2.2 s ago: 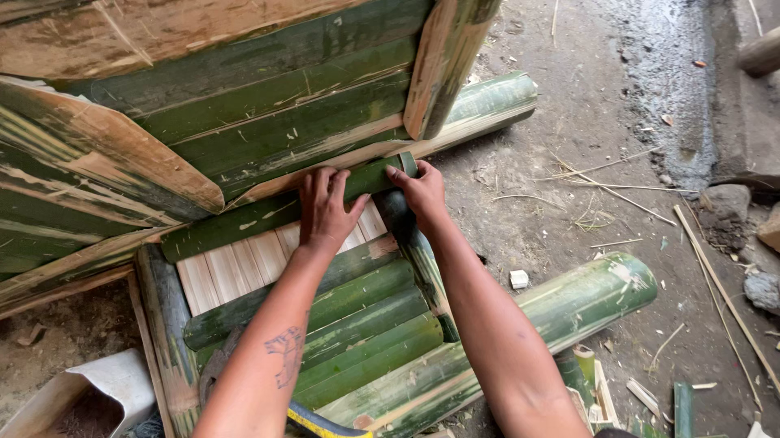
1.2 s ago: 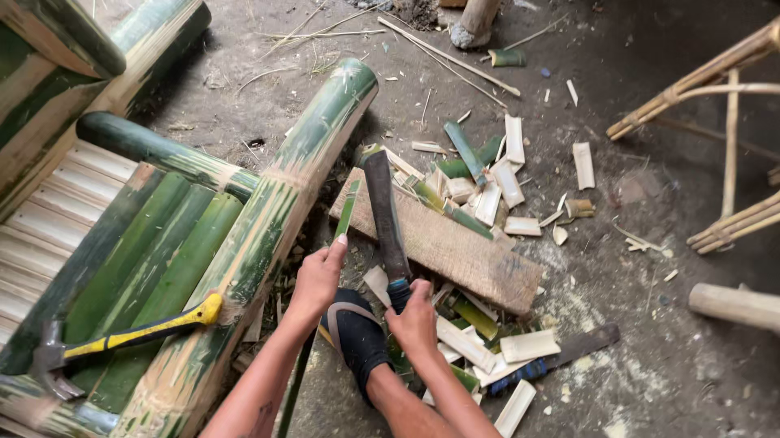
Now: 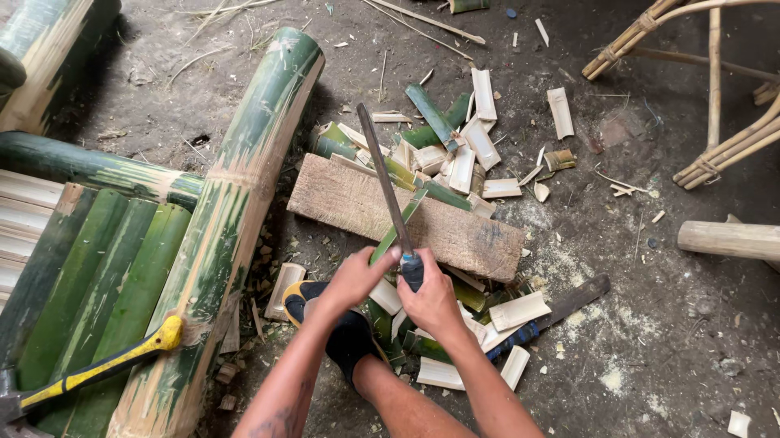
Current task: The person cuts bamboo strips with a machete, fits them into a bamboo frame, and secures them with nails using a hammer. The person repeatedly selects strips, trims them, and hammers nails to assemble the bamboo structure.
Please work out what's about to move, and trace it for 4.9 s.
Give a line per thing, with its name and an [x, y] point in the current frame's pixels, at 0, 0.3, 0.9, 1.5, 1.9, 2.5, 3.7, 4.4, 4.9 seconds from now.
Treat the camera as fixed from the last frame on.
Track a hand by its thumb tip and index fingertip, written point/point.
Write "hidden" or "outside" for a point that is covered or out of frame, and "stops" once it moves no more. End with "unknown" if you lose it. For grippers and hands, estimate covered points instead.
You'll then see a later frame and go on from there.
green bamboo strip: [350, 286] [355, 282] [356, 270] [339, 291] [341, 268] [340, 277] [8, 383] outside outside
machete with blue handle: [389, 195] [401, 182] [407, 166] [380, 197] [378, 176] [375, 184] [309, 212] stops
left hand: [395, 254]/[381, 262] [362, 284]/[360, 274] [355, 272]/[355, 266] [348, 272]/[347, 256] [350, 261]/[347, 254] [349, 271]/[346, 265] [44, 350]/outside [15, 266]/outside outside
right hand: [398, 276]/[411, 255] [407, 268]/[420, 246] [405, 258]/[415, 246] [384, 250]/[395, 230] [388, 253]/[397, 238] [382, 263]/[391, 247] [103, 397]/[93, 366] [30, 293]/[13, 265] outside

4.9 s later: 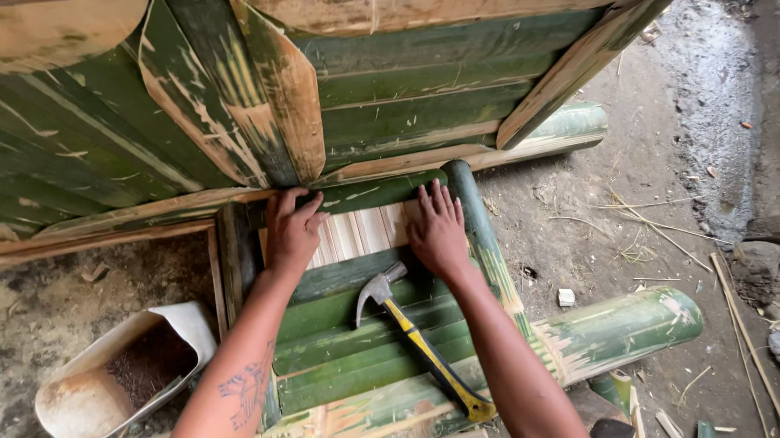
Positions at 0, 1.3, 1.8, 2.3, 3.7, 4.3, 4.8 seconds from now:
green bamboo strip: [353, 196] [346, 193] [346, 193] [346, 193] [339, 204] stops
yellow and black claw hammer: [420, 343] [403, 315] [405, 324] [455, 328] [490, 233] [491, 241] [488, 242]
left hand: [322, 215]/[322, 196] [168, 355]/[168, 341] [168, 355]/[167, 345] [254, 292]/[263, 277] [446, 178]/[442, 178] [434, 202]/[422, 180] [434, 198]/[421, 181]
right hand: [412, 218]/[421, 186] [385, 359]/[400, 321] [392, 359]/[405, 328] [444, 358]/[448, 340] [487, 251]/[494, 252] [492, 270]/[504, 271] [483, 257]/[492, 252]

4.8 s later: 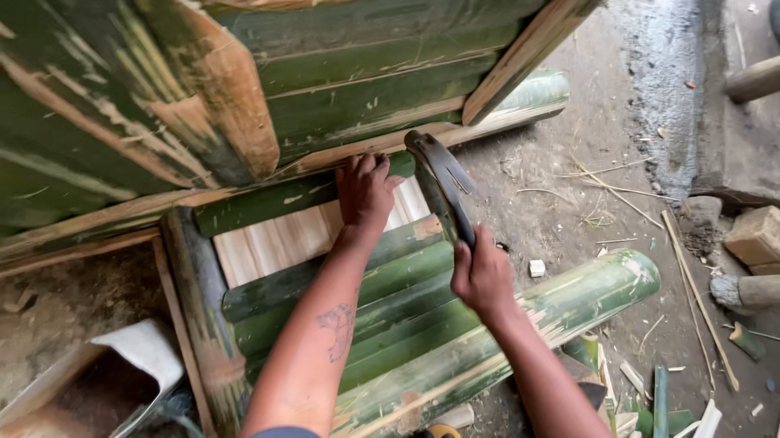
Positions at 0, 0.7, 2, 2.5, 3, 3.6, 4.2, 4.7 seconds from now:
green bamboo strip: [305, 193] [305, 188] [286, 198] stops
yellow and black claw hammer: [458, 217] [456, 196] [174, 366] [213, 329] [261, 264] [250, 261] [251, 257] [265, 256]
left hand: [403, 176]/[388, 158] [402, 175]/[389, 157] [128, 369]/[136, 355] [92, 365]/[95, 357] [175, 231]/[168, 227] [187, 228]/[179, 225] [186, 226]/[185, 225] [213, 226]/[121, 224]
right hand: [455, 232]/[464, 227] [465, 222]/[475, 227] [171, 402]/[205, 401] [211, 367]/[231, 374] [256, 289]/[279, 292] [245, 295]/[265, 308] [243, 287]/[266, 295] [262, 278]/[283, 287]

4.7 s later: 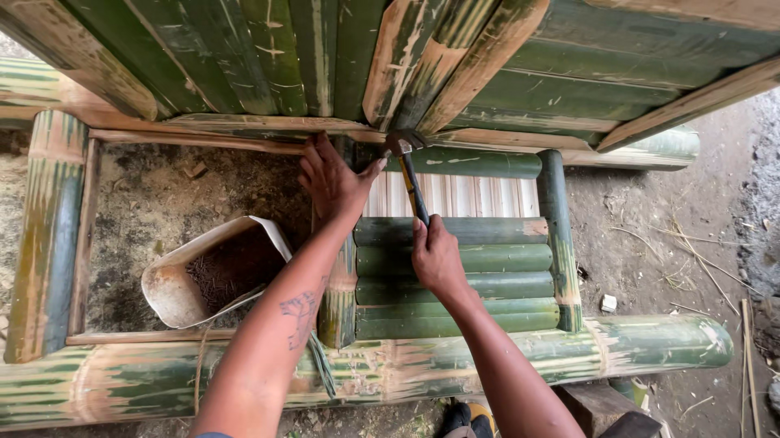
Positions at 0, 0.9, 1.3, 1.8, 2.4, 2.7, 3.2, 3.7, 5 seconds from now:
yellow and black claw hammer: [417, 201] [403, 189] [417, 189] [396, 194] [408, 199] [466, 262] [456, 317] stops
left hand: [383, 160]/[319, 133] [375, 161]/[310, 134] [376, 161]/[313, 134] [375, 166]/[312, 134] [377, 168]/[313, 135] [357, 155]/[314, 132] [326, 304]/[332, 292] outside outside
right hand: [418, 217]/[426, 231] [406, 216]/[414, 225] [410, 215]/[419, 225] [400, 216]/[415, 225] [413, 221]/[424, 229] [468, 287]/[481, 282] [344, 409]/[327, 382] outside outside

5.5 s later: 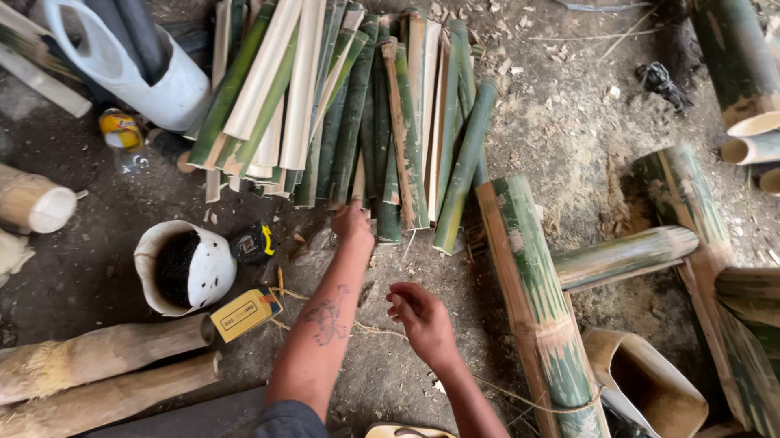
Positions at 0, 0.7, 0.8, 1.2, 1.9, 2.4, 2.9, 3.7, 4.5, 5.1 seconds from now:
tan and green bamboo strip: hidden [357, 133] [356, 130] [344, 148] [420, 255] [615, 307] outside outside outside outside
dark green bamboo strip: [383, 152] [381, 138] [382, 135] [373, 148] [414, 168] [414, 168] hidden hidden hidden hidden
left hand: [357, 201]/[360, 205] [378, 183]/[377, 197] [372, 177]/[377, 192] [367, 212]/[378, 221] [470, 374]/[467, 380] [581, 356]/[571, 347] outside outside outside outside
right hand: [395, 300]/[391, 290] [396, 294]/[391, 287] [397, 296]/[389, 289] [411, 282]/[411, 270] [450, 327]/[451, 312] [570, 418]/[578, 402] outside outside outside outside

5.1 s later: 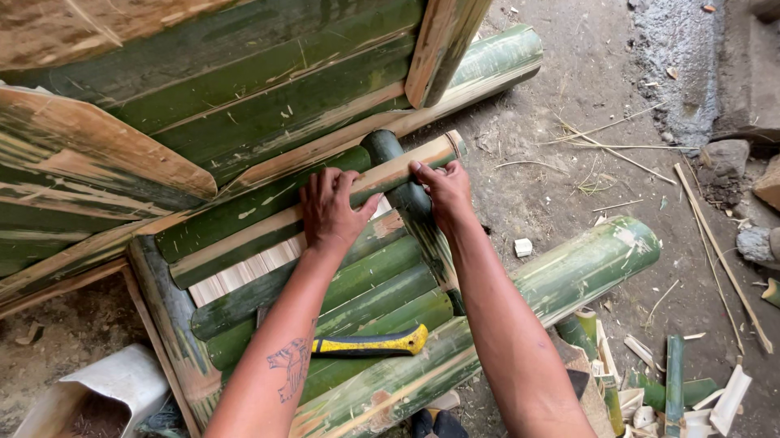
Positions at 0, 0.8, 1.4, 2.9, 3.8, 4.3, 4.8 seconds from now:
machete with blue handle: [578, 384] [578, 384] [499, 398] [559, 405] [564, 385] [559, 390] [571, 397]
tan and green bamboo strip: [319, 209] [428, 265] [476, 433] outside outside outside outside
left hand: [379, 200]/[356, 178] [467, 279]/[442, 252] [486, 434]/outside outside outside outside outside
right hand: [414, 164]/[433, 164] [565, 271]/[569, 257] outside outside outside outside outside

